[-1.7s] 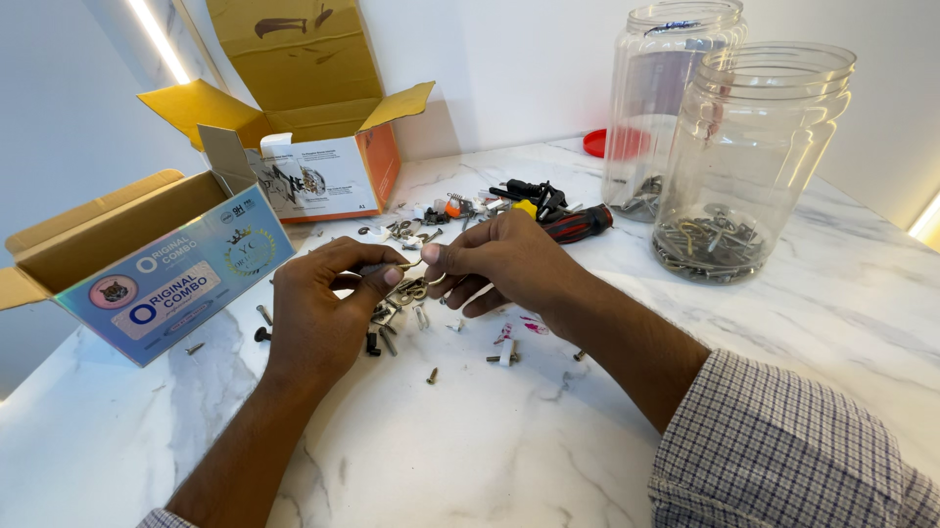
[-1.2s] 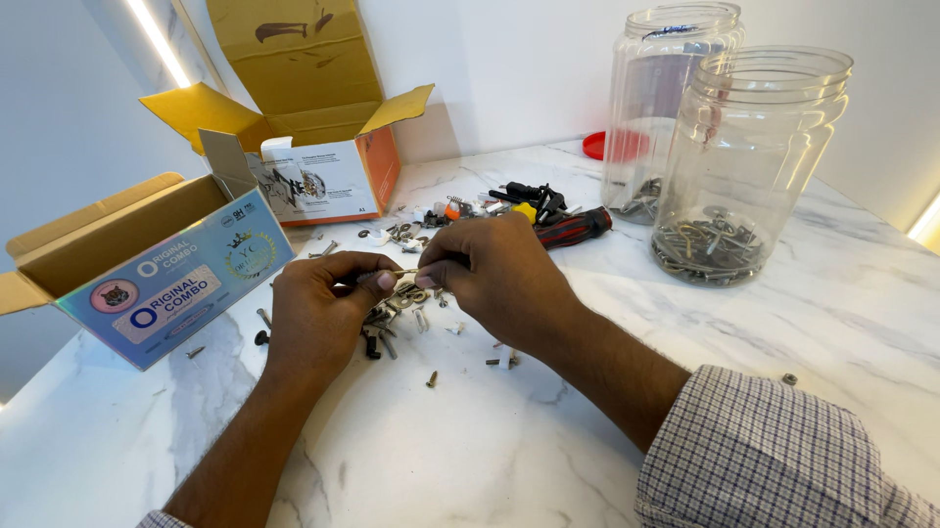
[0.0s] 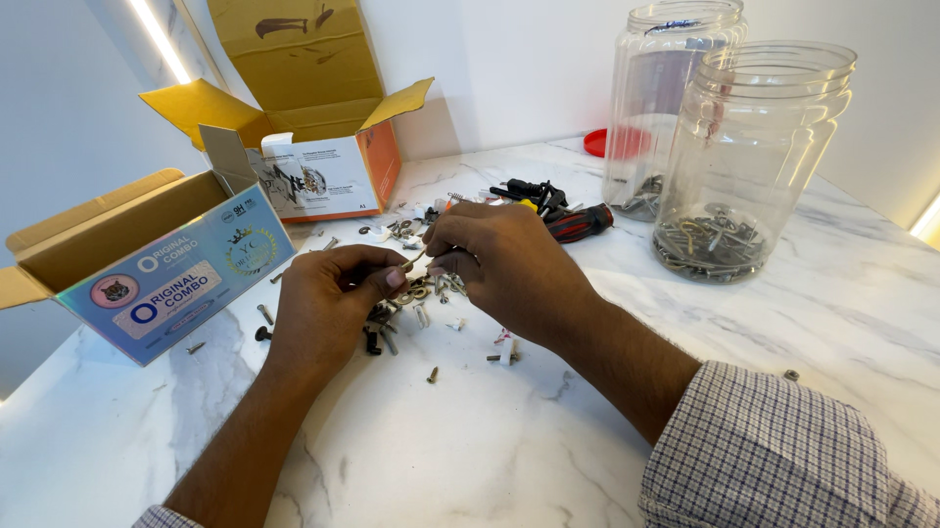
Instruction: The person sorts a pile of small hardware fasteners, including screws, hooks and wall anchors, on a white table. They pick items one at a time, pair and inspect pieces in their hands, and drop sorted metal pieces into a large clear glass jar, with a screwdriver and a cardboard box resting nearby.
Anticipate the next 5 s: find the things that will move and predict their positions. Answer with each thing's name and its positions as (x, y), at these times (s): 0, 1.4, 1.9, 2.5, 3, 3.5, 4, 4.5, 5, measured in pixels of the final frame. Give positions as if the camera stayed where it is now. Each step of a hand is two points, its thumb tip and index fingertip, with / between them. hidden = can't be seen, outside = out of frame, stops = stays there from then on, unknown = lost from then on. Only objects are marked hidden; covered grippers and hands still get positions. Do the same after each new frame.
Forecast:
left hand: (401, 275)/(402, 261) (387, 280)/(392, 281) (389, 289)/(399, 275) (389, 268)/(393, 287) (384, 288)/(386, 288) (396, 264)/(406, 255) (397, 270)/(394, 252) (389, 260)/(395, 247) (390, 266)/(405, 264)
right hand: (437, 266)/(436, 251) (423, 265)/(434, 254) (429, 242)/(438, 257) (429, 269)/(412, 227) (446, 259)/(446, 249) (417, 250)/(428, 248) (416, 244)/(438, 266) (407, 247)/(433, 266) (419, 254)/(428, 255)

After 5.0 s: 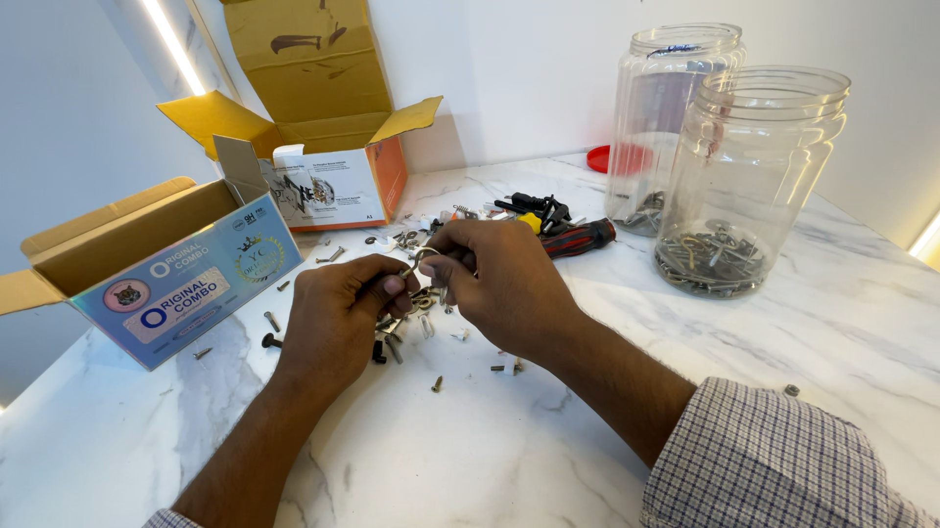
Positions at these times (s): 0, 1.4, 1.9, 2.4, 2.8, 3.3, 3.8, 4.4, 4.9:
brass screw hook: (421, 257) (430, 265) (427, 253) (420, 267) (429, 246) (454, 219) (452, 221) (430, 257) (429, 267)
white plastic wall anchor: hidden hidden hidden hidden (411, 270) (417, 248) (422, 252) (395, 256) (394, 265)
left hand: (395, 276)/(410, 275) (413, 274)/(419, 262) (401, 281)/(404, 267) (399, 281)/(402, 271) (402, 274)/(403, 266) (404, 265)/(399, 257) (398, 266)/(401, 256) (375, 253)/(377, 239) (370, 255)/(384, 253)
right hand: (424, 265)/(433, 266) (437, 250)/(461, 258) (424, 265)/(446, 273) (424, 258)/(442, 280) (429, 246)/(438, 270) (461, 214)/(453, 230) (451, 223)/(449, 235) (436, 270)/(438, 271) (443, 264)/(433, 249)

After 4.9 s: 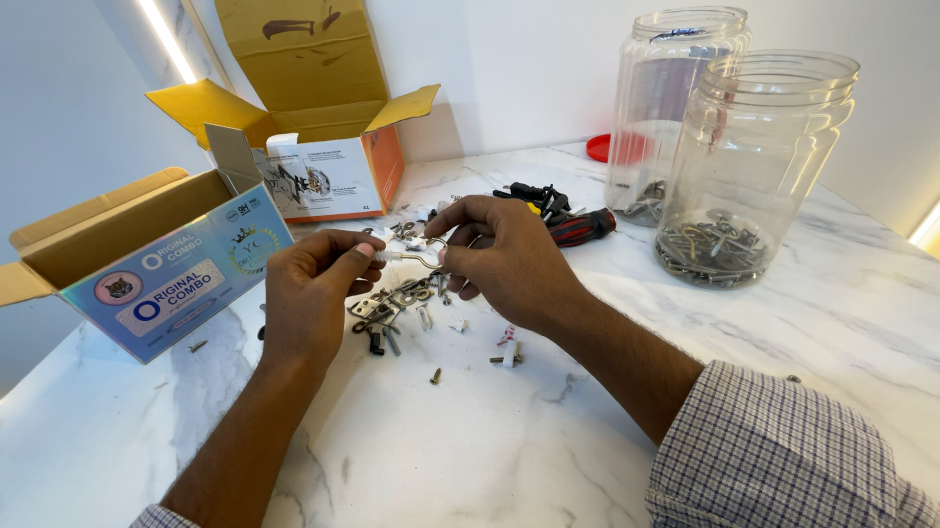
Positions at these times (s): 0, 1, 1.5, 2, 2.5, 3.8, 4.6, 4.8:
brass screw hook: (426, 257) (193, 218) (176, 227) (172, 236) stops
white plastic wall anchor: (391, 255) (184, 181) (167, 190) hidden hidden hidden hidden hidden
left hand: (367, 245)/(381, 244) (233, 234)/(187, 183) (158, 217)/(163, 189) (243, 224)/(245, 168) (405, 302)/(409, 279) (385, 289)/(405, 272) (398, 277)/(399, 255) (391, 275)/(398, 254)
right hand: (441, 254)/(431, 239) (440, 254)/(437, 249) (435, 277)/(429, 265) (439, 282)/(432, 269) (449, 306)/(433, 293) (455, 276)/(429, 265) (431, 273)/(430, 264) (436, 275)/(436, 273)

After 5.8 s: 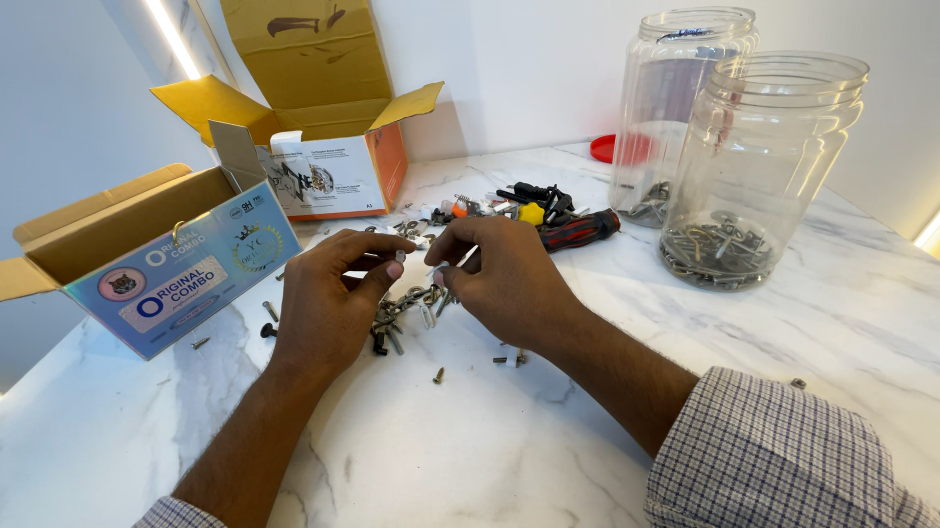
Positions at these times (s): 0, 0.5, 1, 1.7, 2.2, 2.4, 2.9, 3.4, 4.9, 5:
left hand: (397, 267)/(404, 246) (420, 279)/(408, 269) (403, 272)/(399, 246) (408, 273)/(402, 252) (391, 255)/(391, 247) (400, 264)/(402, 252) (376, 251)/(388, 251) (410, 286)/(404, 255) (426, 301)/(423, 276) (426, 300)/(424, 275)
right hand: (440, 275)/(439, 268) (431, 267)/(431, 265) (412, 266)/(418, 268) (381, 225)/(400, 151) (405, 264)/(408, 254) (409, 248)/(406, 248) (403, 145)/(373, 204) (433, 286)/(425, 249) (439, 295)/(426, 286) (445, 291)/(429, 288)

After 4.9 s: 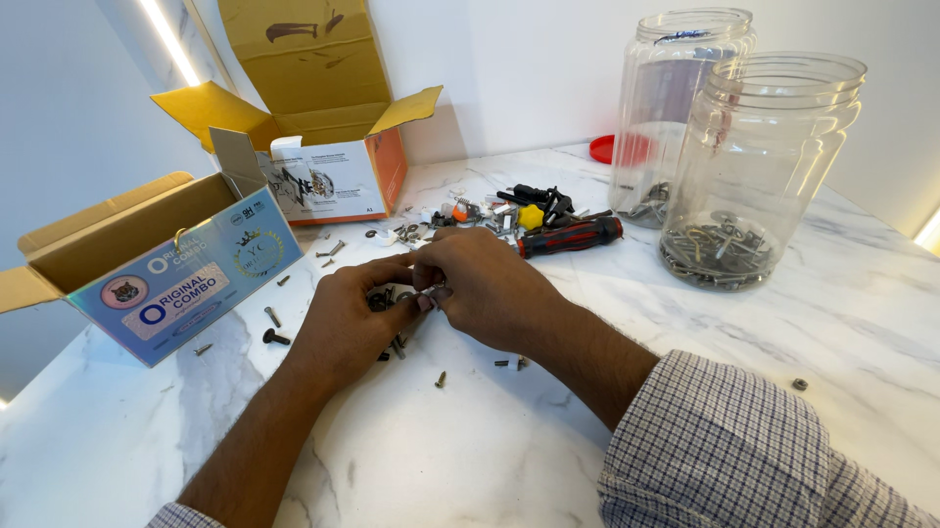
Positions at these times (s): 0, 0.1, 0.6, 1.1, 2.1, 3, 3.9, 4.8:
steel hex nut: (799, 384) (799, 384) (799, 384) (799, 384) (799, 384) hidden (422, 244) (402, 258)
left hand: (424, 304)/(421, 280) (423, 304)/(422, 279) (418, 293)/(408, 273) (406, 278)/(404, 262) (392, 261)/(390, 253) (395, 260)/(389, 260) (408, 278)/(401, 260) (400, 273)/(392, 270)
right hand: (437, 298)/(423, 290) (443, 295)/(426, 292) (442, 285)/(415, 266) (400, 283)/(406, 247) (772, 411)/(743, 366) (723, 406)/(755, 394) (432, 241)/(428, 226) (415, 252)/(416, 245)

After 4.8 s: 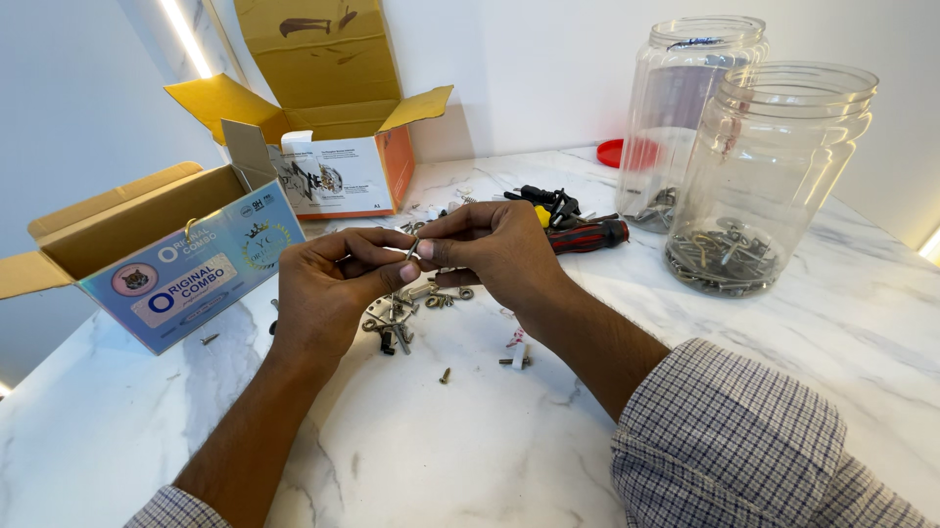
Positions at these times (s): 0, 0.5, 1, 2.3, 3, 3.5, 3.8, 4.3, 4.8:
left hand: (410, 267)/(402, 263) (410, 268)/(402, 264) (416, 271)/(407, 256) (415, 282)/(405, 245) (401, 258)/(392, 224) (399, 259)/(398, 240) (402, 263)/(396, 237) (408, 268)/(398, 237) (411, 265)/(405, 233)
right hand: (426, 246)/(426, 239) (424, 240)/(423, 236) (426, 258)/(418, 249) (439, 266)/(417, 261) (407, 262)/(411, 257) (414, 258)/(415, 241) (413, 264)/(414, 247) (419, 264)/(415, 249) (410, 240)/(427, 250)

